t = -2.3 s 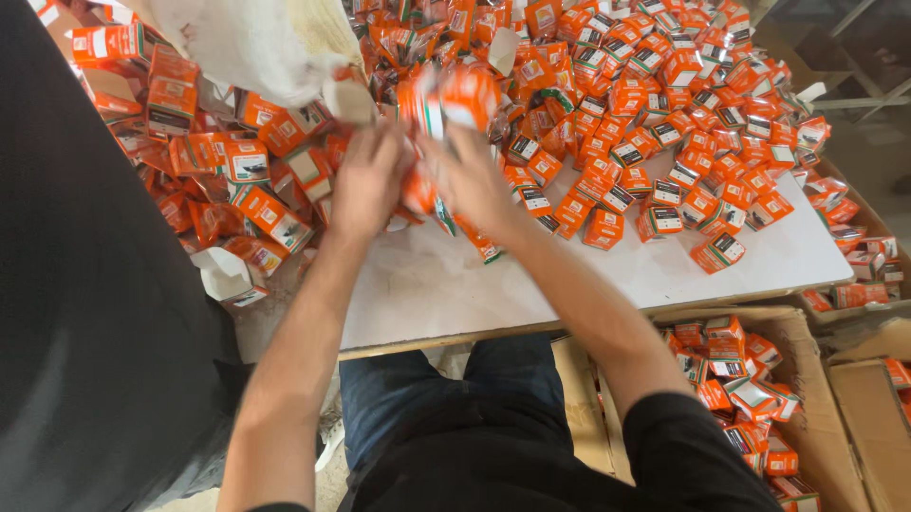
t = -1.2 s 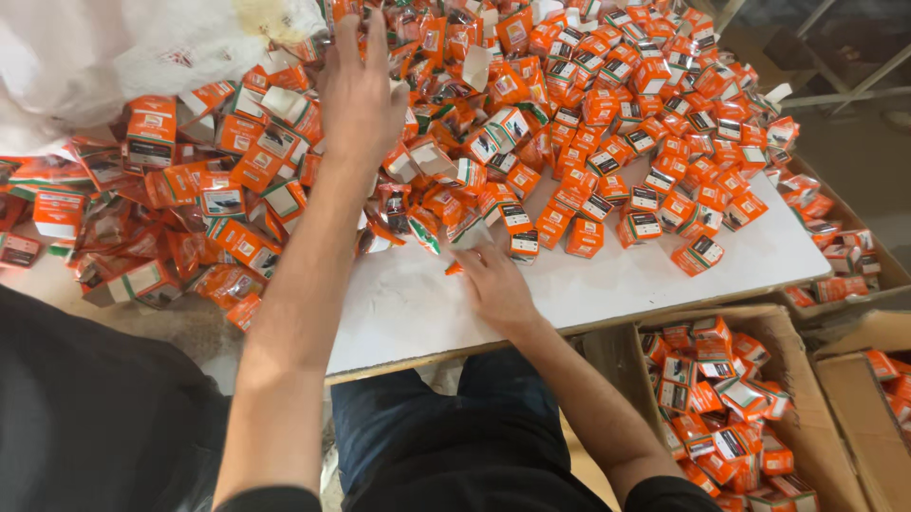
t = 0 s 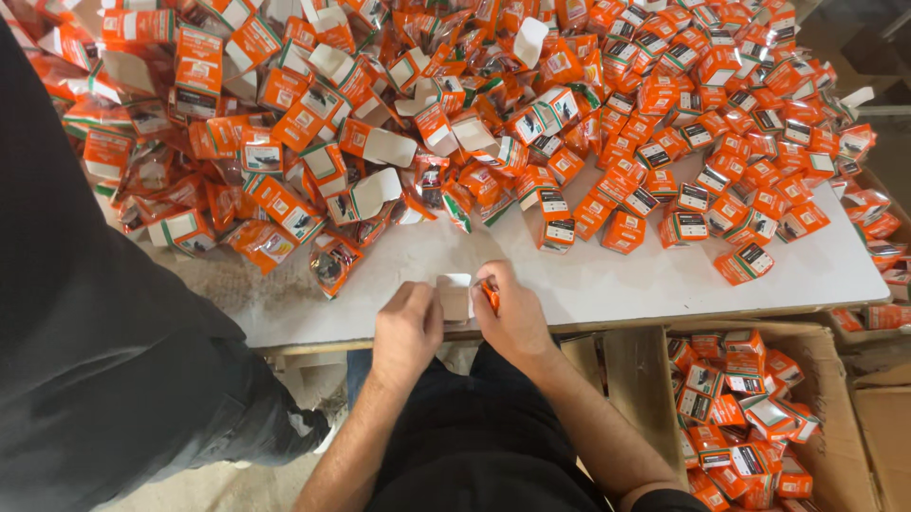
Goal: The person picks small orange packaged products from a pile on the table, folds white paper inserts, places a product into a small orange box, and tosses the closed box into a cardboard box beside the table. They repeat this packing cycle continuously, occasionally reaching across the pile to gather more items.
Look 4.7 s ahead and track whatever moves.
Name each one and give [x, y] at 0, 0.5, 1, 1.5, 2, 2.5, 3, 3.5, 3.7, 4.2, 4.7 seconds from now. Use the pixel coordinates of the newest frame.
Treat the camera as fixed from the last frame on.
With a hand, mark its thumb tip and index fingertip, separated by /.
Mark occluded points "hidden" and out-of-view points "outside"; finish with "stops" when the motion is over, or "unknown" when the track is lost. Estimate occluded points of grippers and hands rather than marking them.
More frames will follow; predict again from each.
small orange carton: [453, 299] [457, 283] [453, 280] [459, 291] [463, 291] [461, 290] [461, 296] [471, 296] [606, 213] hidden hidden
orange plastic product packet: [488, 293] [501, 300] [457, 283] [459, 301] [467, 298] hidden hidden hidden hidden hidden hidden
small orange carton: [538, 188] [538, 188] [538, 188] [538, 188] [538, 188] [538, 188] [538, 188] [538, 188] [538, 188] [538, 187] [381, 269]
left hand: [435, 298]/[431, 296] [463, 312]/[454, 269] [467, 319]/[453, 268] [466, 321]/[454, 285] [461, 320]/[459, 299] [462, 320]/[452, 304] [460, 317]/[441, 290] [446, 320]/[452, 299] [440, 313]/[439, 292] [402, 303]/[393, 279] [413, 287]/[365, 242]
right hand: [475, 289]/[485, 272] [491, 316]/[505, 273] [456, 297]/[458, 270] [477, 303]/[461, 283] [475, 310]/[479, 279] [470, 305]/[463, 290] [467, 306]/[464, 287] [475, 323]/[474, 296] [597, 221]/[622, 205] [551, 189]/[553, 172] [443, 241]/[441, 193]

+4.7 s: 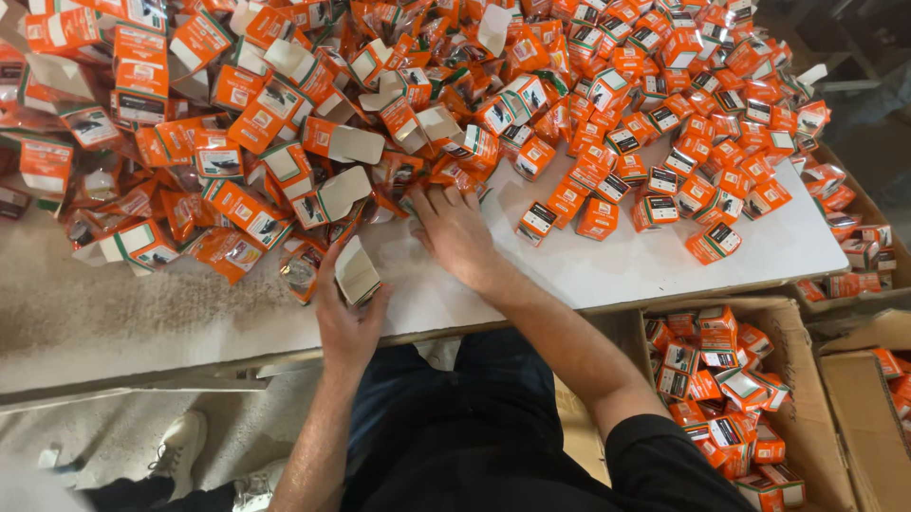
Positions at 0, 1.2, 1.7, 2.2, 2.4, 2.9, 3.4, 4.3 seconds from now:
small orange carton: [356, 270] [433, 292] [429, 281] [422, 283] [433, 284] [430, 283] [434, 285] [432, 292]
orange plastic product packet: [416, 203] [468, 281] [479, 282] [425, 282] [437, 285] hidden hidden hidden
left hand: [390, 286]/[337, 244] [409, 310]/[407, 301] [435, 310]/[419, 266] [430, 311]/[417, 269] [437, 309]/[422, 278] [433, 309]/[426, 278] [433, 314]/[427, 293] [424, 321]/[427, 300]
right hand: [418, 237]/[413, 189] [454, 276]/[457, 256] [468, 301]/[479, 264] [425, 305]/[419, 275] [443, 301]/[433, 270] [444, 290]/[434, 266] [442, 293]/[444, 268] [440, 320]/[434, 296]

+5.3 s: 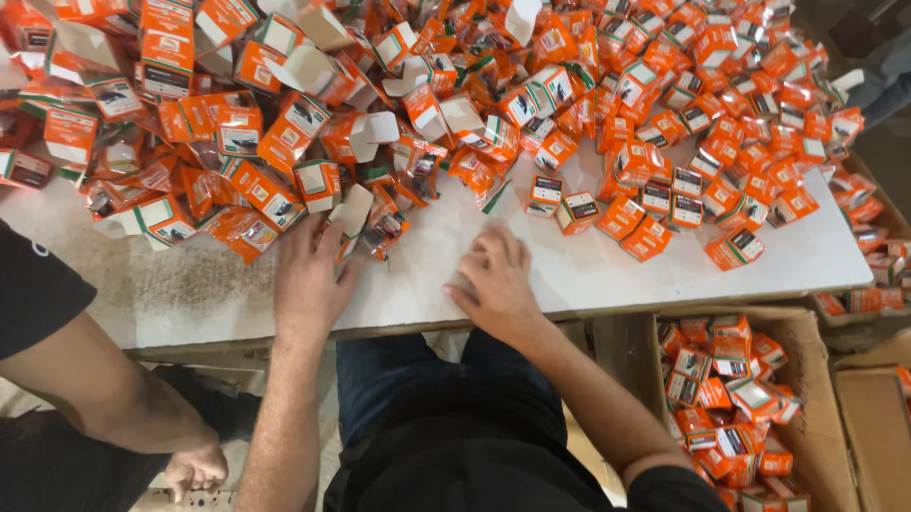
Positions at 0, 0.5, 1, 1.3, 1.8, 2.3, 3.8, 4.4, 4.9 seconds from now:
small orange carton: [347, 218] [431, 260] [452, 283] [445, 273] [443, 268] [444, 265] [443, 274] [444, 274] [674, 184]
orange plastic product packet: [436, 264] [493, 270] [493, 275] [493, 278] [493, 283] [448, 271] hidden hidden hidden
small orange carton: [319, 185] [319, 185] [319, 185] [319, 185] [319, 185] [319, 185] [319, 185] [319, 185] [310, 251]
left hand: [355, 263]/[336, 228] [447, 281]/[425, 245] [429, 312]/[435, 271] [420, 307]/[420, 281] [444, 294]/[432, 257] [450, 297]/[440, 249] [446, 300]/[431, 285] [444, 299]/[433, 289] [320, 285]/[299, 257]
right hand: [452, 290]/[461, 267] [500, 272]/[485, 244] [461, 273]/[473, 251] [458, 258]/[460, 238] [490, 303]/[503, 253] [458, 284]/[453, 257] [448, 286]/[459, 251] [447, 302]/[439, 279] [662, 191]/[676, 183]

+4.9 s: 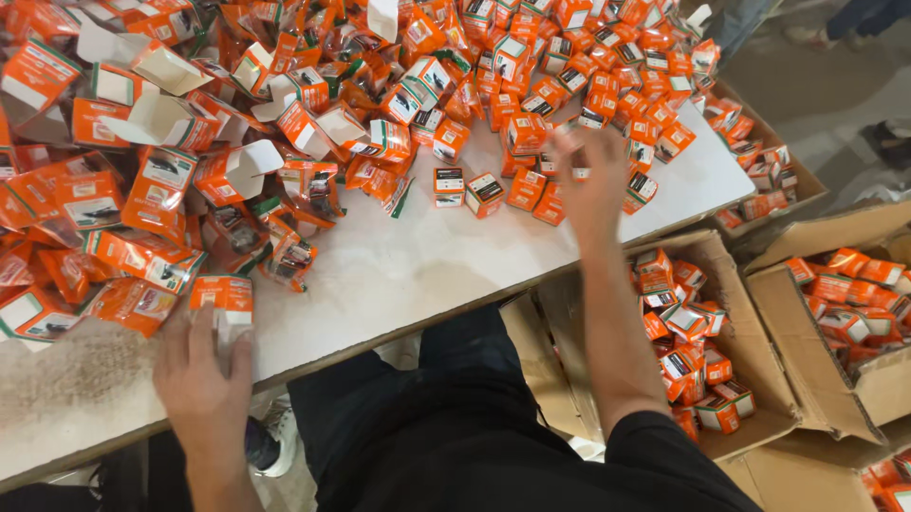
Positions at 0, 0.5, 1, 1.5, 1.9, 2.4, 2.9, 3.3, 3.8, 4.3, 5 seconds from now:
small orange carton: [222, 303] [296, 283] [334, 302] [375, 303] [373, 294] [372, 288] [371, 287] [365, 281] [370, 278] [377, 290] [379, 290]
orange plastic product packet: [289, 256] [313, 232] [397, 284] [430, 295] [432, 282] [434, 264] [382, 287] [368, 284] [373, 280] hidden hidden
left hand: [245, 336]/[211, 312] [300, 318]/[292, 295] [317, 356]/[322, 329] [357, 350]/[360, 332] [375, 337]/[360, 310] [382, 312]/[354, 278] [382, 314]/[359, 280] [380, 310]/[349, 286] [375, 310]/[371, 284] [381, 312]/[362, 310] [378, 326]/[372, 311]
right hand: [559, 155]/[569, 144] [348, 294]/[320, 258] [407, 290]/[390, 271] [399, 307]/[422, 294] [388, 273]/[392, 268] [439, 286]/[430, 244] [384, 306]/[370, 268] [376, 296]/[367, 275] [396, 287]/[392, 246] [394, 300]/[389, 253] [389, 325]/[369, 297]

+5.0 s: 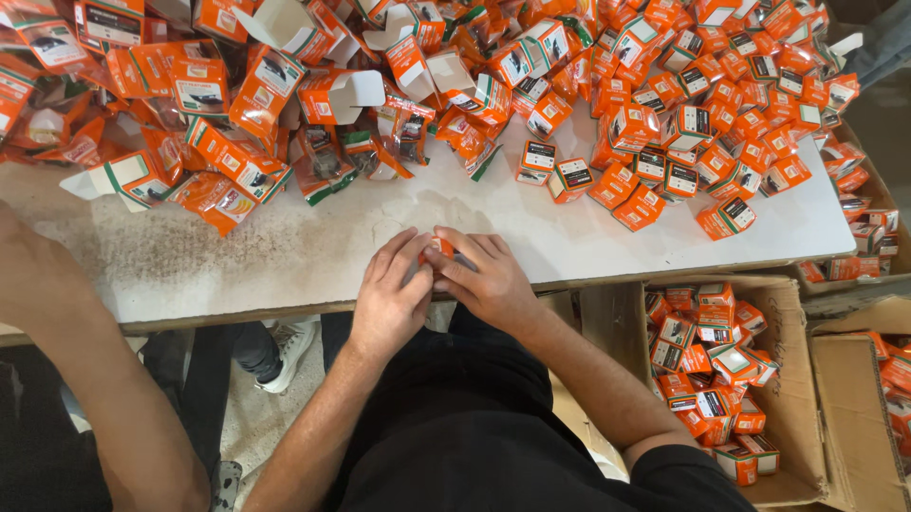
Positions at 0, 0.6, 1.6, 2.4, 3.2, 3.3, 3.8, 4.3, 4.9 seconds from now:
small orange carton: [440, 249] [695, 119] hidden hidden hidden hidden hidden hidden hidden
small orange carton: [450, 75] [450, 75] [456, 69] [437, 252] [433, 237] [434, 238] [431, 238] [434, 243] [442, 238]
orange plastic product packet: [323, 164] [383, 216] hidden [479, 256] [487, 262] [490, 253] [438, 252] [437, 255] [443, 243]
left hand: [429, 283]/[428, 268] [380, 266]/[394, 227] [458, 85]/[465, 79] [417, 265]/[410, 264] [439, 268]/[423, 225] [440, 270]/[426, 223] [443, 272]/[434, 229] [443, 274]/[436, 235] [440, 270]/[433, 247]
right hand: [440, 286]/[430, 254] [689, 145]/[708, 108] [446, 264]/[452, 258] [460, 249]/[469, 229] [478, 276]/[492, 251] [479, 270]/[505, 241] [448, 262]/[444, 239] [441, 259]/[443, 235] [468, 250]/[473, 224]

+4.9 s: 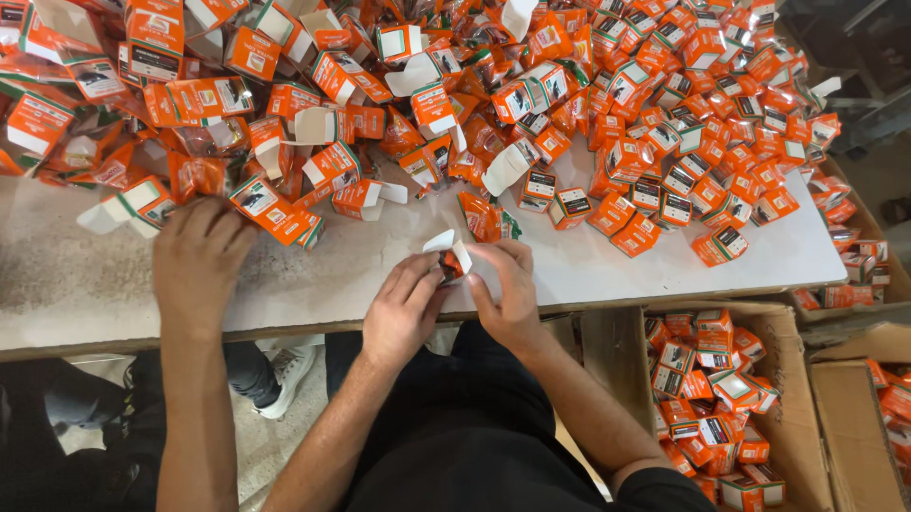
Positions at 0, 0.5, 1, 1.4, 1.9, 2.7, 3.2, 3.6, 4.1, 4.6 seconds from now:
small orange carton: [510, 165] [510, 165] [510, 165] [510, 165] [510, 165] [516, 147] [468, 260] [446, 266] [447, 263] [449, 259]
orange plastic product packet: [488, 219] [488, 219] [488, 219] [488, 219] [484, 217] [527, 271] [491, 270] [477, 266] [459, 260] [448, 274]
left hand: [444, 291]/[439, 269] [444, 294]/[436, 274] [439, 294]/[423, 266] [435, 303]/[436, 280] [436, 291]/[430, 272] [522, 168]/[511, 161] [437, 302]/[450, 274] [448, 292]/[428, 268] [441, 293]/[436, 243] [448, 296]/[443, 252]
right hand: [472, 272]/[478, 247] [450, 272]/[453, 250] [448, 286]/[446, 267] [459, 303]/[456, 284] [502, 250]/[505, 217] [514, 252]/[504, 244] [469, 257]/[471, 241] [452, 269]/[469, 257] [449, 285]/[469, 252] [451, 282]/[453, 259]

